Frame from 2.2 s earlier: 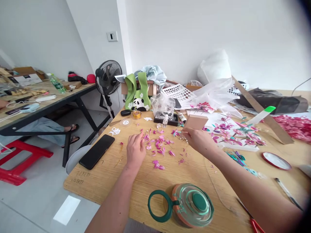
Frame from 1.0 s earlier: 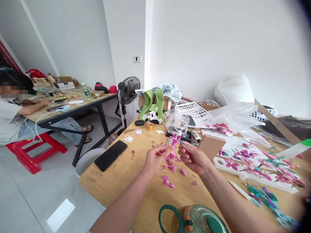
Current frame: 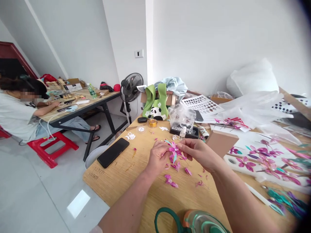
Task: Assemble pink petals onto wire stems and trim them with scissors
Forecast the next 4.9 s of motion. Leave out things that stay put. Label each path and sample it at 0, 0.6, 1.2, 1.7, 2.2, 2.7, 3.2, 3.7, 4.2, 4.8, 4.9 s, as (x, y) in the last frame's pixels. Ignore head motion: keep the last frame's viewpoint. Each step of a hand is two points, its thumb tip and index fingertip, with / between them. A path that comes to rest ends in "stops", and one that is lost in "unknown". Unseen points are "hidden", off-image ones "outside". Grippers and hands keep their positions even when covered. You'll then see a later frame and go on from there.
pink petal flower on a wire stem: (173, 149) (174, 148) (174, 149) (170, 146) (167, 144) (173, 147) (172, 147) (169, 145) (167, 144) (170, 149) (171, 149)
teal leaf on a wire: (175, 157) (175, 157) (175, 159) (172, 154) (166, 149) (167, 149) (168, 150) (166, 148) (164, 147) (171, 145) (171, 145)
left hand: (172, 150)/(175, 154) (175, 151)/(175, 155) (175, 151)/(176, 157) (171, 149)/(172, 152) (170, 147)/(169, 148) (175, 151)/(175, 149) (175, 151)/(176, 151) (171, 149)/(172, 150) (171, 149)/(171, 149) (169, 152)/(172, 153) (169, 153)/(172, 156)
right hand: (176, 145)/(182, 152) (178, 146)/(183, 151) (177, 148)/(181, 152) (198, 136)/(199, 138) (186, 145)/(184, 146) (180, 143)/(178, 151) (177, 145)/(180, 150) (191, 135)/(187, 137) (197, 134)/(199, 137) (174, 146)/(175, 148) (173, 149)/(173, 151)

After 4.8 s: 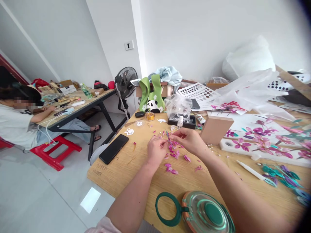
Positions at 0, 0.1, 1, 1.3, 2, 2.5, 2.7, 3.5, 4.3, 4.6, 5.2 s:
pink petal flower on a wire stem: (168, 139) (169, 140) (169, 140) (168, 138) (173, 138) (175, 142) (175, 141) (171, 139) (171, 141) (169, 140) (168, 139)
teal leaf on a wire: (168, 135) (169, 135) (167, 139) (167, 140) (166, 138) (171, 141) (183, 149) hidden (175, 149) (172, 148) (172, 146)
left hand: (167, 143)/(170, 143) (168, 143)/(171, 146) (165, 142)/(168, 145) (168, 141)/(169, 143) (174, 145)/(174, 145) (177, 148)/(176, 148) (176, 146)/(174, 146) (170, 140)/(168, 140) (170, 141)/(170, 142) (169, 140)/(167, 142) (168, 140)/(166, 142)
right hand: (171, 136)/(173, 138) (171, 139)/(171, 141) (186, 132)/(183, 133) (185, 132)/(180, 132) (181, 131)/(177, 135) (175, 138)/(178, 144) (174, 138)/(177, 143) (173, 144)/(174, 145) (173, 141)/(173, 143) (175, 136)/(177, 139) (183, 136)/(180, 137)

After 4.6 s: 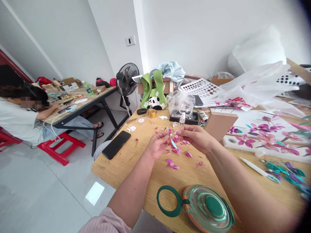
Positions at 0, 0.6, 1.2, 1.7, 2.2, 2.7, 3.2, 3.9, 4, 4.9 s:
pink petal flower on a wire stem: (171, 136) (170, 135) (173, 138) (169, 137) (171, 137) (172, 139) (174, 143) (170, 141) (172, 141) (174, 142)
teal leaf on a wire: (174, 144) (173, 142) (176, 147) (174, 142) (174, 141) (175, 141) (175, 141) (187, 134) (189, 133) hidden
right hand: (177, 132)/(179, 135) (185, 133)/(182, 133) (176, 133)/(177, 134) (182, 130)/(181, 128) (172, 138)/(172, 142) (181, 126)/(181, 130) (175, 139)/(176, 144) (187, 130)/(193, 138) (188, 129)/(193, 135) outside

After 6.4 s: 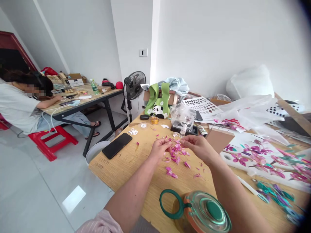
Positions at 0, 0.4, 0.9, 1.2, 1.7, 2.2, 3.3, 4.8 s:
left hand: (174, 141)/(172, 146) (177, 144)/(174, 145) (176, 146)/(174, 147) (177, 146)/(175, 147) (178, 147)/(175, 148) (173, 143)/(171, 145) (174, 144)/(173, 147) (176, 143)/(175, 145)
right hand: (180, 142)/(181, 145) (177, 145)/(179, 148) (179, 143)/(181, 146) (178, 145)/(179, 149) (174, 147)/(176, 148) (190, 140)/(191, 144) (193, 145)/(195, 151) (181, 145)/(187, 153)

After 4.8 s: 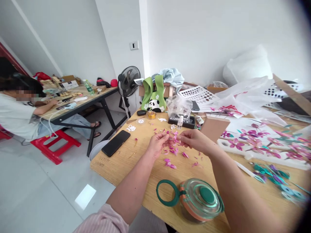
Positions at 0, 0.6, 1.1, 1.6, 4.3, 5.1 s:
pink petal flower on a wire stem: (172, 138) (162, 138) (169, 142) (159, 138) (161, 131) (162, 120)
left hand: (171, 135)/(170, 138) (163, 131)/(163, 134) (174, 140)/(172, 142) (162, 132)/(160, 133) (162, 130)/(162, 128) (164, 118)/(162, 118)
right hand: (176, 136)/(182, 144) (174, 138)/(180, 143) (183, 131)/(187, 137) (191, 127)/(194, 133) unknown

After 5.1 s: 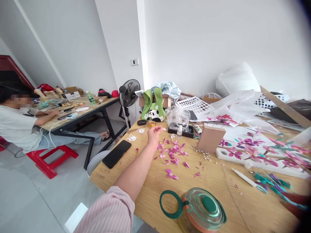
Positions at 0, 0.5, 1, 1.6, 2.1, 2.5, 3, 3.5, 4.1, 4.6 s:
pink petal flower on a wire stem: (162, 129) (173, 145) (174, 146) (167, 146) (153, 143) (154, 142) (155, 143) (165, 142) (167, 149) (164, 143)
left hand: (164, 128)/(162, 127) (175, 142)/(172, 140) (174, 142)/(175, 143) (168, 139)/(168, 142) (151, 136)/(150, 138) (152, 135)/(152, 139) (155, 136)/(154, 139) (167, 139)/(167, 141) (168, 142)/(167, 144) (170, 143)/(167, 139)

